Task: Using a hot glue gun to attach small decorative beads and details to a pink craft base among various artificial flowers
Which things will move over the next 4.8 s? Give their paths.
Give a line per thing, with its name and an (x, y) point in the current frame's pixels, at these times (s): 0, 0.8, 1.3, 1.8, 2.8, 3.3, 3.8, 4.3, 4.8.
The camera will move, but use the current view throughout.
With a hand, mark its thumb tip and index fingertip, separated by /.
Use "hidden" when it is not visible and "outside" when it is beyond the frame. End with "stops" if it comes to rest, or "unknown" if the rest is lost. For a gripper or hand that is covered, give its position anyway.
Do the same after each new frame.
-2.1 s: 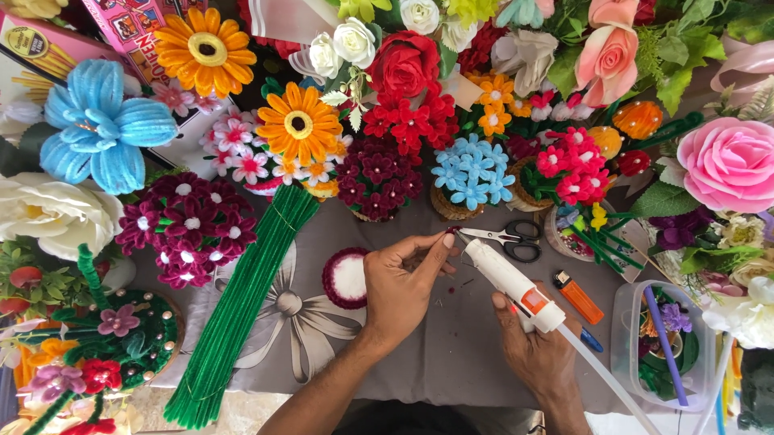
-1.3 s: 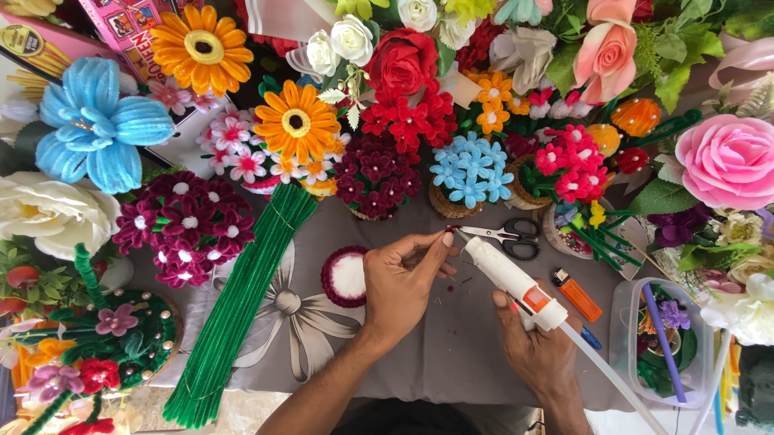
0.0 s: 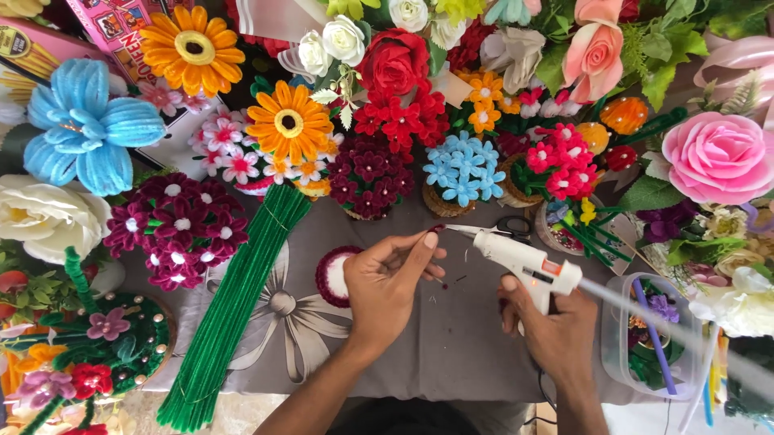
white hot glue gun: (530, 266) (475, 268) (468, 268) (467, 297) stops
pink craft pot with maroon rim: (342, 277) (342, 277) (342, 277) (338, 281) (470, 268) (468, 264) stops
small maroon pipe-cleaner piece: (437, 230) (381, 279) (344, 290) (305, 306) (414, 267) (424, 264) stops
left hand: (431, 243)/(435, 237) (373, 293)/(380, 287) (336, 303)/(347, 302) (299, 318)/(311, 309) (408, 277)/(413, 271) (420, 273)/(424, 265) (423, 271)/(427, 266) (419, 264)/(426, 267) (416, 259)/(431, 274)
right hand: (506, 279)/(503, 298) (465, 273)/(513, 313) (466, 279)/(509, 308) (371, 306)/(310, 262) (445, 301)/(481, 225) (444, 291)/(479, 229) (443, 290)/(476, 229) stops

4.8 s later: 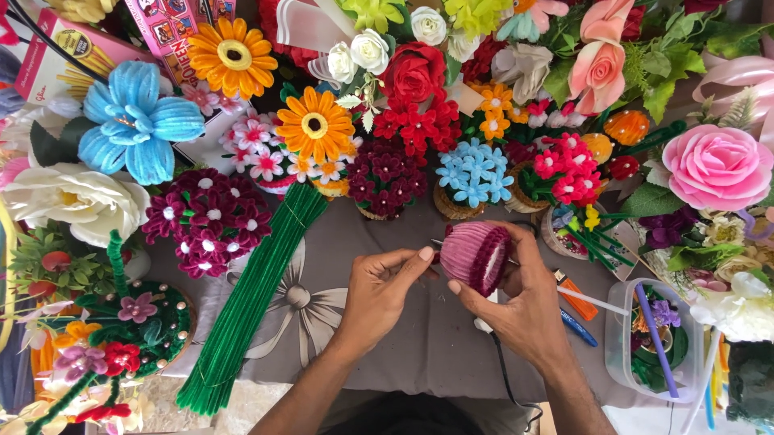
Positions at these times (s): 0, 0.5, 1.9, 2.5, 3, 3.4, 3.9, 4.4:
right hand: (453, 283)/(483, 232) (455, 282)/(488, 232) (449, 284)/(477, 229) (444, 282)/(472, 231) stops

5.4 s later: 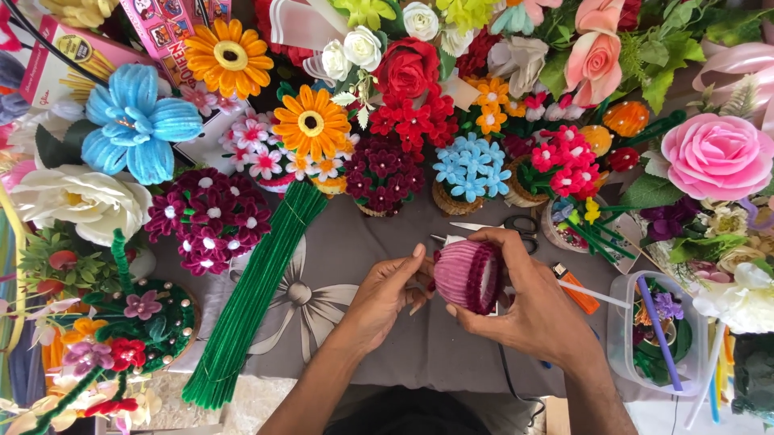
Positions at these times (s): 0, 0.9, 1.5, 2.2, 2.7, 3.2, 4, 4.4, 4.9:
pink craft pot with maroon rim: (468, 275) (472, 285) (460, 236) (457, 243) (453, 242) (453, 241) (452, 249) stops
left hand: (423, 250)/(442, 281) (467, 270)/(481, 272) (466, 253)/(462, 209) (465, 250)/(457, 217) (460, 249)/(449, 216) (462, 248)/(450, 214) (462, 256)/(456, 225) (459, 260)/(452, 233) (463, 259)/(450, 235)
right hand: (452, 311)/(470, 241) (499, 319)/(446, 235) (512, 252)/(495, 254) (501, 252)/(493, 252) stops

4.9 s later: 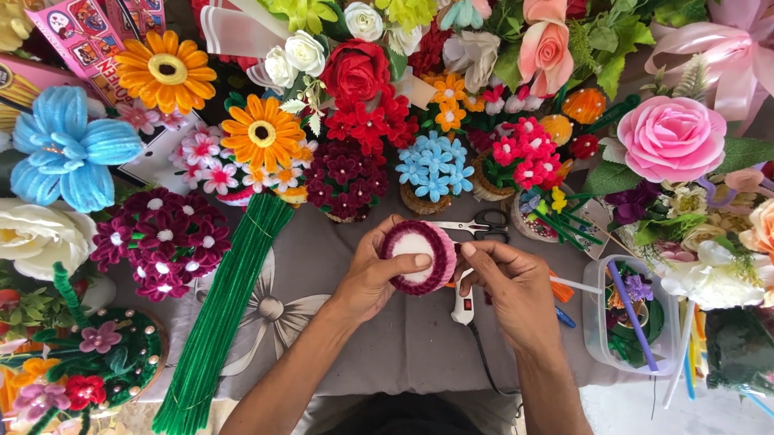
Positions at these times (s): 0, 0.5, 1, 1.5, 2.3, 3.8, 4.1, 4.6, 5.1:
pink craft pot with maroon rim: (418, 257) (419, 258) (419, 256) (413, 252) (415, 257) (404, 264) stops
right hand: (467, 249)/(456, 253) (467, 252)/(457, 255) (464, 252)/(455, 254) (463, 250)/(451, 245) (460, 252)/(452, 260) (434, 293)/(439, 282) (437, 289)/(445, 284) (437, 285)/(445, 280) (440, 283)/(444, 281)

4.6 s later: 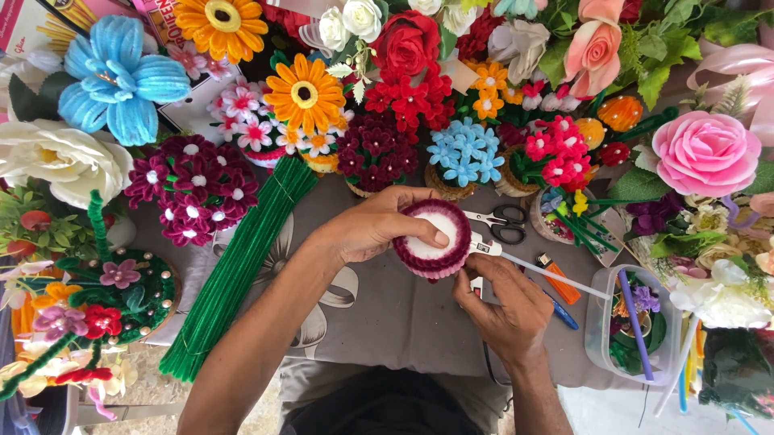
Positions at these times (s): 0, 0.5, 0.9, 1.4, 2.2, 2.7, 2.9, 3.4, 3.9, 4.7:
left hand: (444, 242)/(457, 216) (444, 241)/(455, 218) (436, 237)/(444, 211) (436, 238)/(433, 214) (432, 239)/(428, 217) (434, 242)/(435, 219) (435, 242)/(435, 221) (434, 242)/(434, 221) (431, 237)/(432, 218) (431, 239)/(427, 219)
right hand: (457, 266)/(467, 261) (461, 264)/(465, 263) (453, 272)/(461, 252) (466, 259)/(458, 252) (463, 263)/(462, 246) (459, 269)/(462, 254) (458, 267)/(462, 254) (460, 266)/(461, 254) (459, 265)/(454, 255) (461, 258)/(450, 249)

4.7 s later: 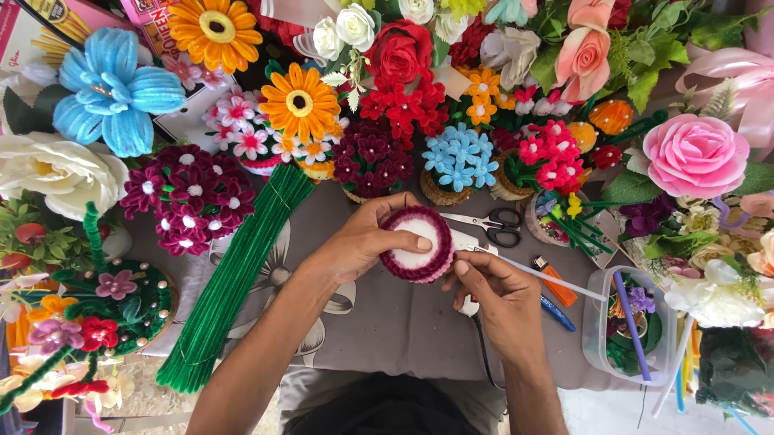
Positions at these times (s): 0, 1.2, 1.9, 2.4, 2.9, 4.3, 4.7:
pink craft pot with maroon rim: (416, 244) (417, 257) (420, 261) (410, 249) (393, 241) (376, 278) (378, 276)
left hand: (428, 246)/(424, 225) (413, 258)/(432, 229) (416, 264)/(435, 236) (406, 235)/(423, 232) (390, 223)/(424, 217) (391, 289)/(379, 248) (387, 284)/(375, 246)
right hand: (459, 264)/(448, 254) (457, 266)/(446, 265) (456, 273)/(448, 272) (454, 271)/(441, 266) (486, 277)/(477, 282) (615, 266)/(615, 279) (597, 269)/(610, 290)

